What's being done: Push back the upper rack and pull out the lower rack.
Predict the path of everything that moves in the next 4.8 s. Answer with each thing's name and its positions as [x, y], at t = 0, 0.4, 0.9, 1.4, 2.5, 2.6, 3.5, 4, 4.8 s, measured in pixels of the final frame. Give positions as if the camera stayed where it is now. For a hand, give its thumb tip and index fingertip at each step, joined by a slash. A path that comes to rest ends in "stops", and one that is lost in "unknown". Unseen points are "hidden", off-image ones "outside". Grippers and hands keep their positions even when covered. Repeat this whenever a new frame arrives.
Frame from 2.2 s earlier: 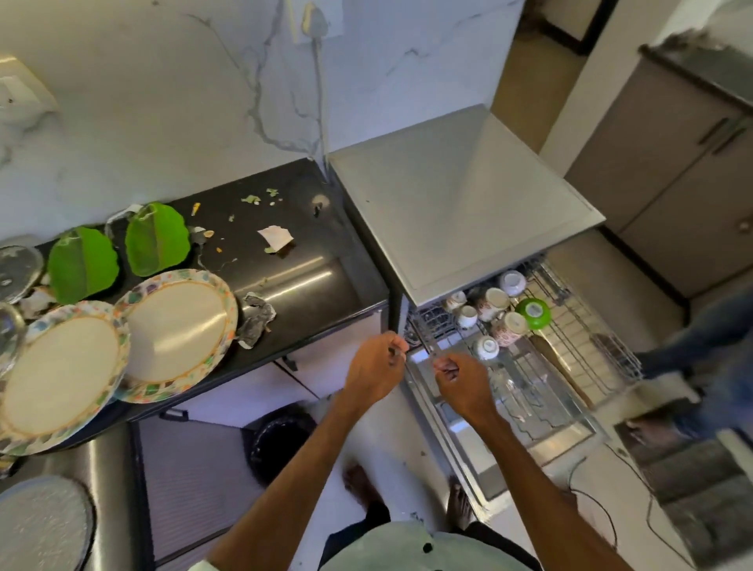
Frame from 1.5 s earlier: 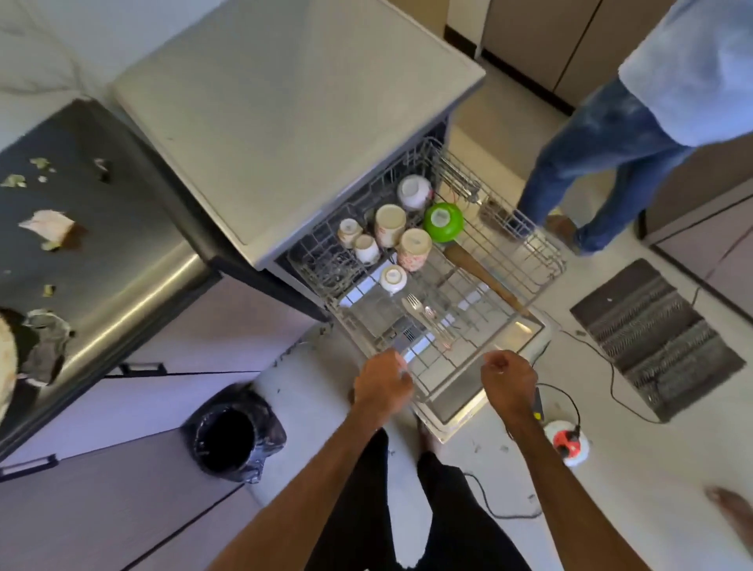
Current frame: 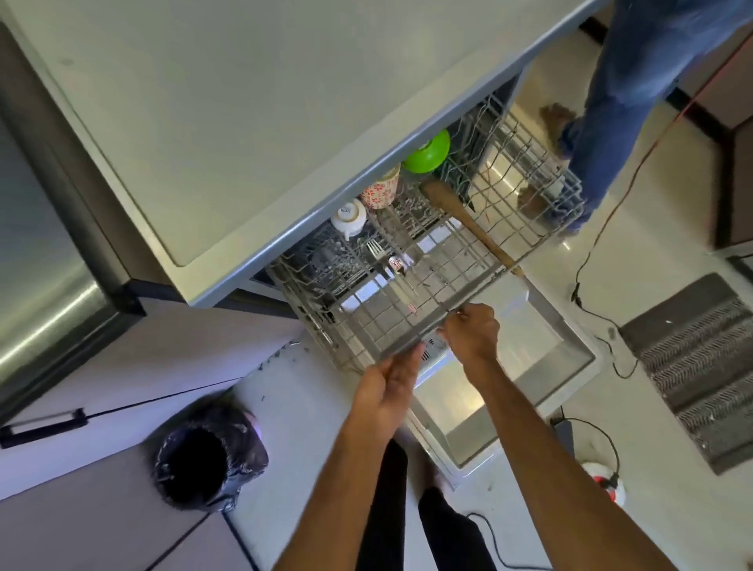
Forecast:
upper wire dishwasher rack: [424, 235] [383, 217] [397, 211] hidden [371, 198] stops
lower wire dishwasher rack: hidden hidden hidden hidden [411, 271] [423, 288] [446, 307] stops
left hand: [400, 358]/[417, 353] [352, 293]/[367, 283] [333, 263]/[330, 247] [354, 271]/[362, 258] [439, 343]/[437, 333] [452, 367]/[453, 356] [514, 420]/[518, 390] [456, 399]/[468, 370] outside
right hand: [452, 321]/[444, 324] [397, 261]/[396, 263] [375, 238]/[361, 233] [405, 261]/[392, 226] [458, 329]/[450, 309] [475, 354]/[468, 336] [528, 419]/[518, 385] [499, 360]/[473, 344] outside

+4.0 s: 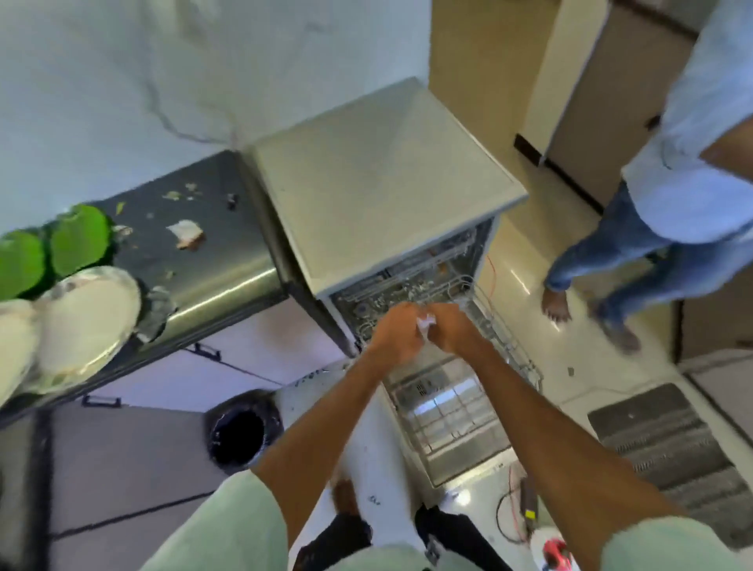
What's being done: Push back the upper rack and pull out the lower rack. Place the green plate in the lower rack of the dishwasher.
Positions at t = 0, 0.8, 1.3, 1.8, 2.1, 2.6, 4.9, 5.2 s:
green leaf-shaped plate: [18, 264] [18, 264] [18, 264] [18, 264] [18, 264] [18, 264] [13, 264] outside
green leaf-shaped plate: [80, 239] [80, 239] [80, 239] [80, 239] [80, 239] [80, 239] [62, 241] [67, 231]
left hand: [416, 330]/[423, 324] [130, 392]/[148, 377] outside outside outside outside [17, 270]/[32, 275] outside
right hand: [436, 327]/[430, 324] [192, 354]/[187, 345] [40, 437]/[40, 429] [34, 376]/[30, 378] [12, 365]/[9, 369] outside [56, 252]/[53, 257] [65, 245]/[66, 251]

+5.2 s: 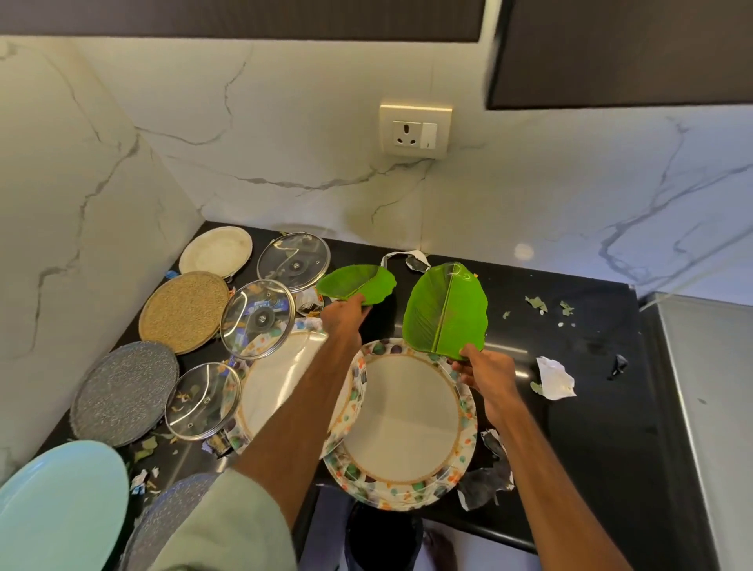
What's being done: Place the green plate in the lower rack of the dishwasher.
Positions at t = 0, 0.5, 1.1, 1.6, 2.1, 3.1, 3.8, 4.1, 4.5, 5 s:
green leaf-shaped plate: [356, 284] [390, 320] [529, 549] outside outside outside outside outside outside outside
green leaf-shaped plate: [446, 310] [516, 361] outside outside outside outside outside stops
left hand: [369, 298]/[360, 298] [350, 318]/[349, 330] [523, 553]/[531, 537] outside outside outside outside outside outside outside
right hand: [463, 353]/[458, 358] [532, 420]/[531, 413] outside outside outside outside outside outside outside outside

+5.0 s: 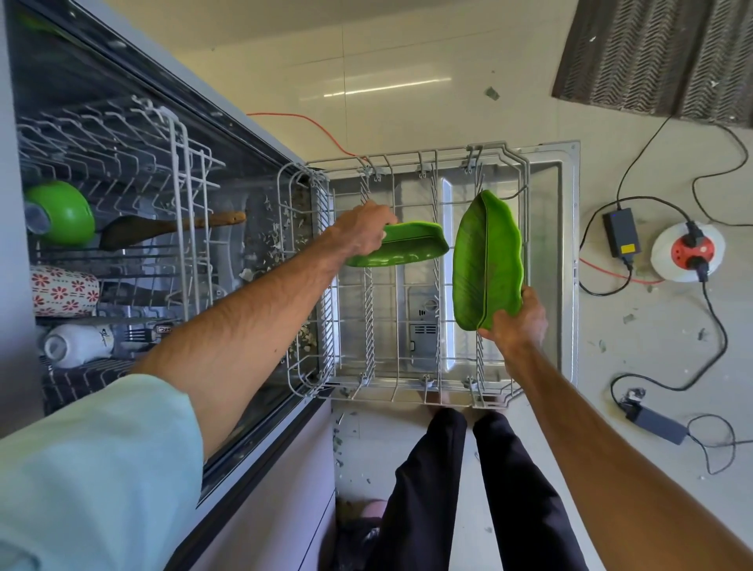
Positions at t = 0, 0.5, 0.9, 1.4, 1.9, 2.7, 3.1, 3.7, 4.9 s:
green leaf-shaped plate: [398, 244] [403, 254] [410, 264] [413, 269] [404, 273] stops
green leaf-shaped plate: [487, 260] [491, 262] [490, 257] [445, 218] [379, 238] [392, 253] [394, 257] [398, 257] [403, 259]
left hand: [382, 234]/[393, 223] [386, 248]/[398, 236] [401, 263]/[404, 259] [377, 283]/[387, 264] [348, 300]/[356, 261] [353, 300]/[357, 257] [353, 300]/[355, 257] [352, 307]/[348, 270] [355, 305]/[354, 271]
right hand: [498, 325]/[515, 292] [503, 323]/[515, 293] [505, 318]/[515, 290] [498, 270]/[484, 232] [434, 238]/[408, 220] [441, 250]/[433, 241] [452, 262]/[435, 245] [456, 259]/[453, 252] [464, 307]/[454, 279]

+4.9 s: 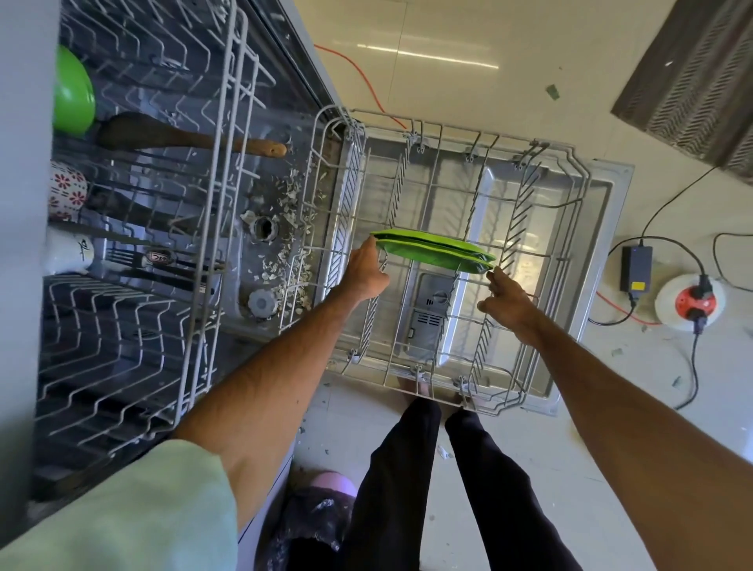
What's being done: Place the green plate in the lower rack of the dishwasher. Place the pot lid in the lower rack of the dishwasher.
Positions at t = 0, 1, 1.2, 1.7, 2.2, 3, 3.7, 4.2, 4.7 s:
left hand: [373, 279]/[379, 243] outside unknown
right hand: [484, 308]/[480, 277] outside unknown

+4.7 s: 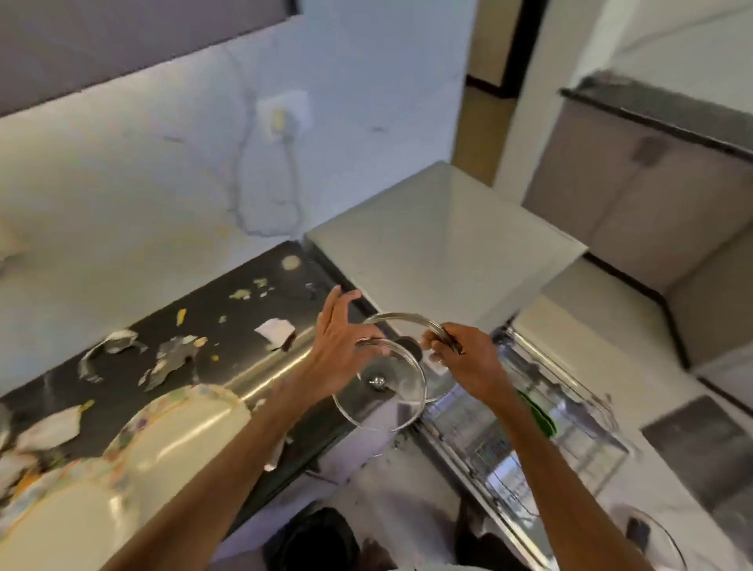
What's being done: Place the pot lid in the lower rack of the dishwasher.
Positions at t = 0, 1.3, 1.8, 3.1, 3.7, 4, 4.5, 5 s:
green leaf-shaped plate: [533, 418] [533, 418] [533, 418] [533, 418] [533, 418] [533, 418] [533, 404] [552, 405]
green leaf-shaped plate: [541, 413] [541, 413] [541, 413] [541, 413] [541, 413] [541, 413] [543, 399] [561, 396]
small glass pot lid: [379, 384] [598, 309] [571, 346] [576, 355] [547, 342] [545, 346] [552, 350] [555, 349]
medium glass pot lid: [407, 350] [651, 351] [601, 392] [580, 368] [548, 355] [545, 358] [552, 363] [557, 362]
left hand: [385, 351]/[380, 343] [584, 295]/[600, 294] [565, 337]/[579, 333] [581, 352]/[576, 346] [552, 339]/[546, 335] [551, 343]/[545, 339] [558, 347]/[551, 342] [559, 347]/[554, 343]
right hand: [429, 340]/[424, 342] [669, 346]/[677, 352] [618, 396]/[617, 387] [600, 362]/[601, 360] [537, 408]/[537, 400] [539, 421]/[536, 404] [560, 421]/[554, 419] [577, 412]/[576, 415]

